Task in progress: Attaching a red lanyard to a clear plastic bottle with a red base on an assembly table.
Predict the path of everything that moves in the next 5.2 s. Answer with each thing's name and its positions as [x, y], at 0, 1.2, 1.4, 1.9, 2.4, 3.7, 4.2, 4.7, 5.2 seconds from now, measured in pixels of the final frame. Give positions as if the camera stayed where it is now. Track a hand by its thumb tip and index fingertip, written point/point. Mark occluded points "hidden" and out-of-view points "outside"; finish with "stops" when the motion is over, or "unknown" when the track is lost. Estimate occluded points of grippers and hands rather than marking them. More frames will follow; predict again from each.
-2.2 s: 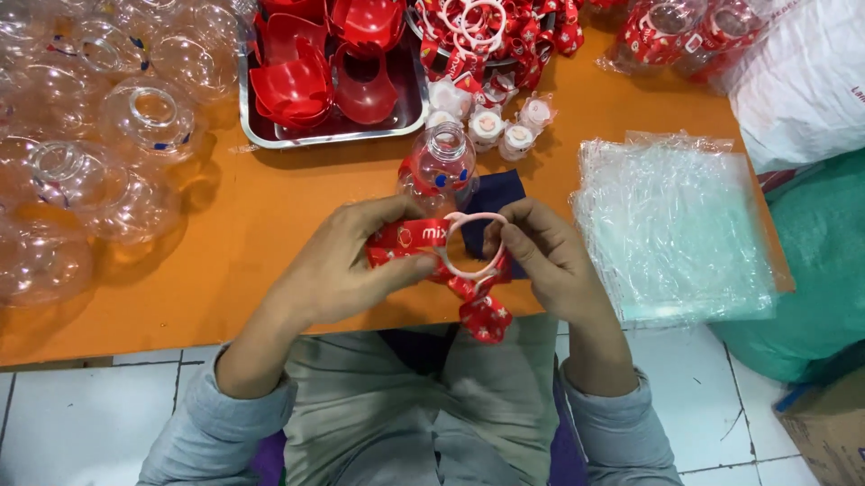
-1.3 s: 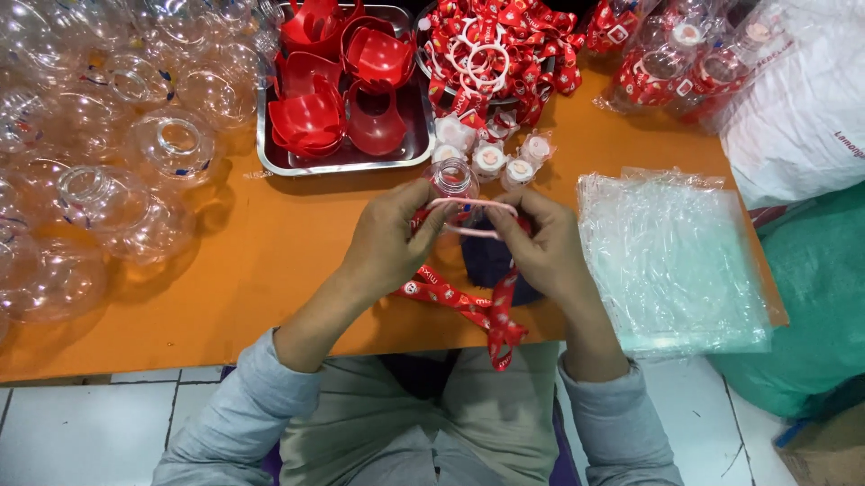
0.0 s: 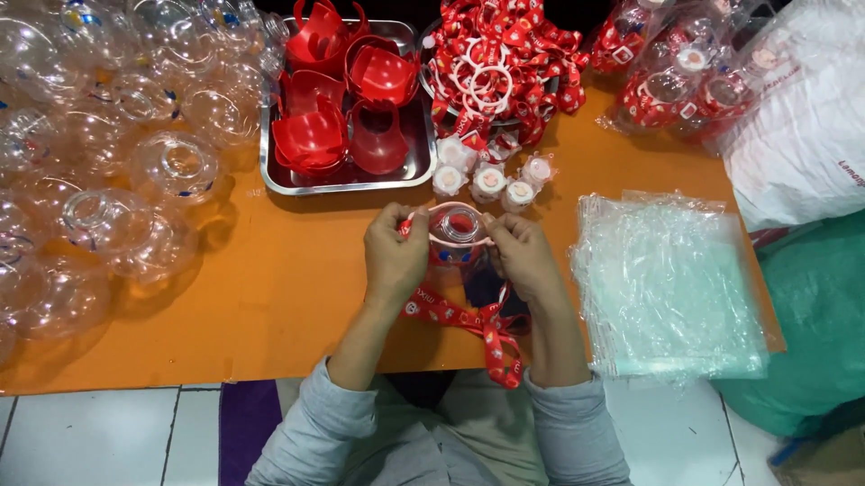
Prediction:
red lanyard with pink ring: [462, 300] [458, 302] [454, 305] [443, 315] [447, 317] [465, 318] [467, 317] [465, 307] [436, 281]
clear bottle with red base: [457, 239] [448, 241] [447, 246] [443, 254] [453, 256] [455, 250] [455, 251] [456, 259] [465, 257]
left hand: [422, 214]/[420, 225] [413, 225]/[406, 257] [406, 228]/[403, 259] [405, 253]/[402, 284] [422, 264]/[415, 280] [472, 296]/[461, 222] [474, 293]/[456, 218] [392, 266]/[403, 251] [313, 257]/[329, 220]
right hand: [485, 216]/[484, 236] [489, 224]/[479, 246] [497, 228]/[481, 244] [433, 273]/[459, 214] [435, 276]/[459, 214] [485, 258]/[479, 262] [493, 272]/[493, 292] [517, 268]/[513, 279] [568, 283]/[543, 273]

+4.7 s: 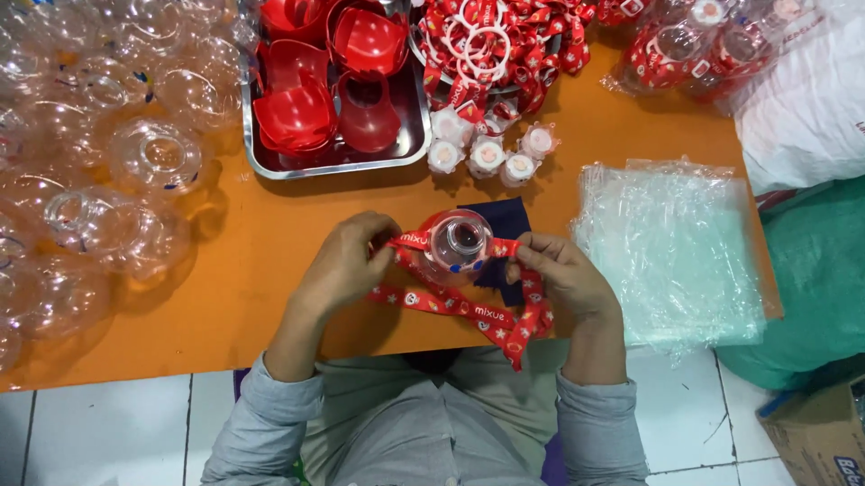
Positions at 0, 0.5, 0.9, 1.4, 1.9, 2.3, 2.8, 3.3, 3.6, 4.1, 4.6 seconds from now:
red lanyard with pink ring: [466, 290] [436, 264] [433, 268] [437, 278] [428, 268] [429, 264] [421, 270] [422, 268] [427, 273] [442, 291] [458, 238]
left hand: [391, 251]/[402, 235] [311, 245]/[324, 206] [318, 233]/[315, 209] [314, 254]/[317, 223] [292, 242]/[280, 214] [294, 242]/[284, 215] [304, 260]/[299, 229] [411, 311]/[418, 288] [398, 300]/[408, 289] [412, 333]/[423, 290] [397, 212]/[420, 212]
right hand: [517, 249]/[514, 261] [569, 260]/[544, 251] [579, 263]/[554, 240] [582, 257]/[564, 239] [555, 279]/[553, 241] [573, 260]/[565, 235] [559, 257]/[561, 232] [475, 311]/[474, 288] [477, 316]/[475, 297] [510, 324]/[491, 299] [528, 279]/[521, 235]

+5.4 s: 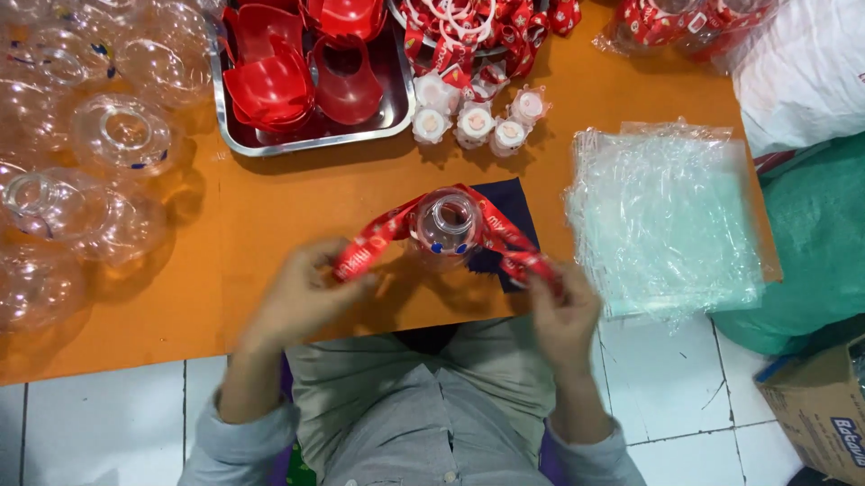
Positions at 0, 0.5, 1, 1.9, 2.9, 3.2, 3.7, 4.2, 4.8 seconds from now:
red lanyard with pink ring: [443, 232] [446, 267] [451, 258] [452, 258] [438, 258] [442, 236] [445, 219] [446, 217] [454, 229]
clear bottle with red base: [447, 225] [448, 233] [450, 222] [452, 219] [441, 233] [447, 205] [451, 192] [454, 191] [460, 206]
left hand: [383, 286]/[374, 268] [409, 304]/[430, 292] [438, 299]/[439, 288] [447, 293]/[443, 285] [415, 279]/[414, 272] [414, 260]/[406, 247] [412, 242]/[404, 228] [425, 245]/[415, 228] [427, 257]/[418, 243]
right hand: [529, 277]/[534, 271] [452, 297]/[441, 281] [445, 297]/[454, 260] [445, 300]/[451, 264] [465, 272]/[496, 239] [471, 255]/[495, 217] [451, 240]/[494, 184] [429, 258]/[486, 173] [455, 249]/[490, 186]

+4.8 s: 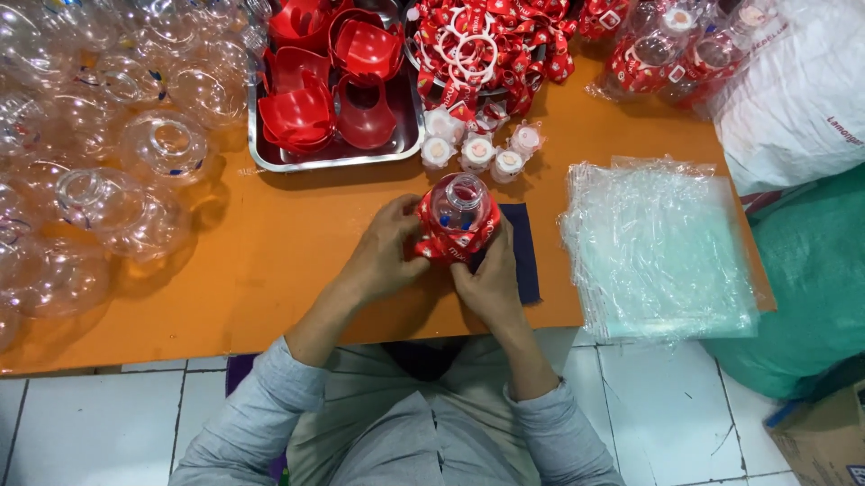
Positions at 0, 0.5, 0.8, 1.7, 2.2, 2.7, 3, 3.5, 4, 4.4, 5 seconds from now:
red lanyard with pink ring: [454, 236] [454, 233] [448, 235] [441, 230] [445, 215] [443, 216] stops
clear bottle with red base: [459, 213] [458, 210] [454, 212] [446, 206] [463, 198] [457, 197] [448, 197] [449, 192] stops
left hand: [428, 262]/[420, 248] [422, 239]/[428, 187] [420, 249]/[433, 186] [406, 240]/[428, 182] [413, 211]/[412, 190] [408, 207]/[418, 192] [397, 193]/[411, 184] [396, 224]/[422, 172] [400, 226]/[419, 168] [433, 239]/[411, 156] [456, 244]/[413, 153]
right hand: [454, 256]/[488, 198] [461, 240]/[473, 201] [461, 247]/[465, 203] [464, 248]/[465, 200] [447, 245]/[470, 198] [443, 247]/[470, 194] [456, 242]/[474, 191] [466, 225]/[478, 186] [462, 234]/[474, 188] [452, 234]/[471, 187] [463, 216]/[499, 161]

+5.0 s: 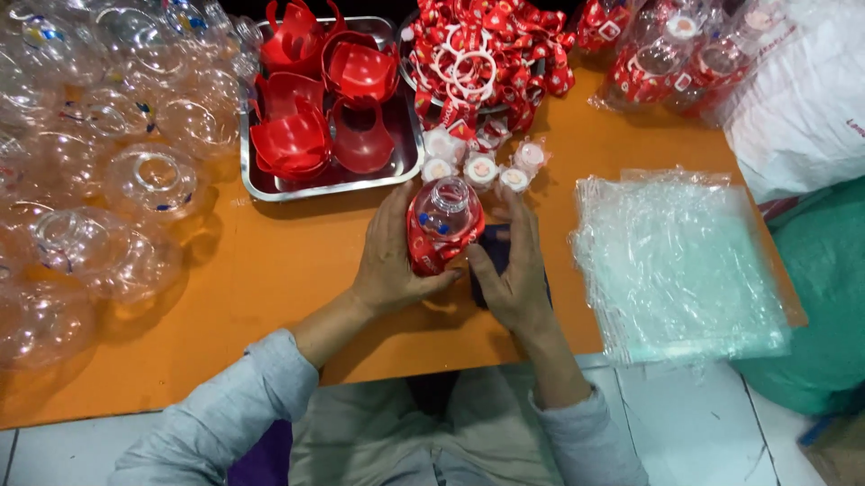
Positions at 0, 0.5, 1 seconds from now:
left hand: [462, 275]/[412, 181] [460, 270]/[416, 182] [440, 263]/[394, 173]
right hand: [468, 247]/[503, 186] [426, 243]/[463, 176] [498, 244]/[510, 172]

